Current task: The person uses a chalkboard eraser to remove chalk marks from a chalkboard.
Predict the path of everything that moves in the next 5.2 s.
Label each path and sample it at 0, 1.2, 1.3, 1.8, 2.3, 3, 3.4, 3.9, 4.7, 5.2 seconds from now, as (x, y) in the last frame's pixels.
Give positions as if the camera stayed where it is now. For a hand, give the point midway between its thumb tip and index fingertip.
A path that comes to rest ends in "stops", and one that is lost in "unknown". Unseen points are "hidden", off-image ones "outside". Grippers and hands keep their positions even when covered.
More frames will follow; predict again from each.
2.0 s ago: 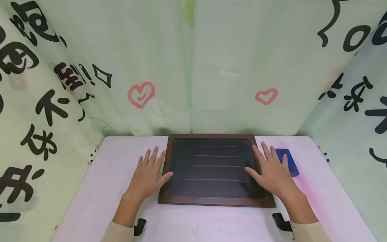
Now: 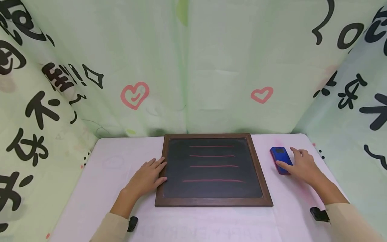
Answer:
blue chalkboard eraser: (281, 160) (281, 159) (280, 159) (283, 152) (277, 144) (256, 141) (249, 141) (244, 141) (234, 142) (227, 143)
right hand: (287, 155) (286, 158) (286, 158) (289, 152) (282, 144) (260, 140) (254, 141) (249, 140) (240, 141) (233, 141)

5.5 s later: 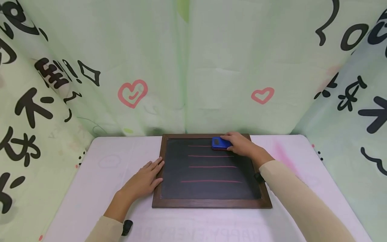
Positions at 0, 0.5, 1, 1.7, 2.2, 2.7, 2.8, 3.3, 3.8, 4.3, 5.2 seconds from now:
blue chalkboard eraser: (223, 143) (213, 143) (198, 144) (179, 145) (175, 146) (184, 146) (187, 145) (209, 145) (225, 145) (232, 143) (213, 142)
right hand: (228, 142) (218, 142) (204, 142) (186, 144) (182, 145) (191, 145) (195, 145) (215, 144) (231, 144) (238, 142) (218, 143)

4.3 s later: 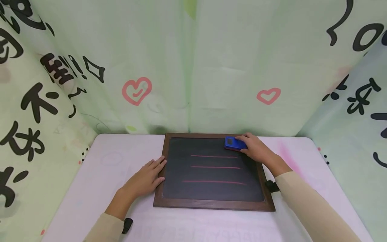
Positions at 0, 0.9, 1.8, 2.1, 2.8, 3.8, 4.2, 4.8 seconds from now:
blue chalkboard eraser: (236, 144) (217, 143) (181, 143) (177, 145) (185, 146) (225, 144) (233, 143) (236, 145)
right hand: (242, 143) (222, 143) (189, 143) (185, 144) (193, 146) (231, 142) (240, 142) (242, 145)

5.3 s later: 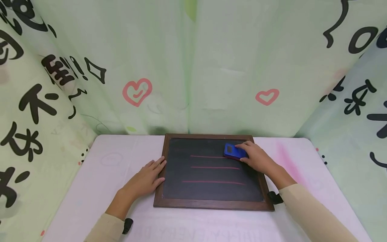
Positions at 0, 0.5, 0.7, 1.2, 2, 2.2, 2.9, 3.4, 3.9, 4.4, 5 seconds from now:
blue chalkboard eraser: (236, 152) (227, 155) (222, 156) (204, 154) (178, 149) (177, 149) (179, 156) (193, 155) (215, 154) (234, 155) (235, 155)
right hand: (242, 151) (233, 154) (229, 155) (210, 153) (185, 148) (184, 149) (187, 154) (200, 154) (221, 154) (240, 156) (241, 156)

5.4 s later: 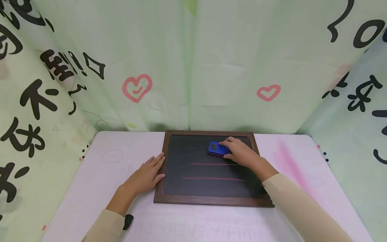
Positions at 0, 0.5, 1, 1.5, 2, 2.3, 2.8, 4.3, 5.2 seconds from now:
blue chalkboard eraser: (220, 149) (193, 146) (178, 148) (176, 153) (188, 153) (199, 151) (222, 152) (237, 161) (215, 162)
right hand: (225, 149) (199, 146) (186, 148) (184, 153) (195, 152) (206, 152) (228, 152) (243, 161) (221, 162)

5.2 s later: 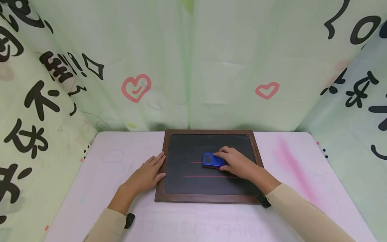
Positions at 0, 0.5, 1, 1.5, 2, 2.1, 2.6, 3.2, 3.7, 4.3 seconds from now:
blue chalkboard eraser: (215, 161) (195, 158) (180, 154) (176, 156) (177, 162) (179, 163) (199, 161) (233, 163) (241, 162) (227, 159)
right hand: (221, 160) (202, 158) (187, 153) (184, 156) (186, 162) (188, 162) (206, 160) (240, 162) (246, 162) (232, 159)

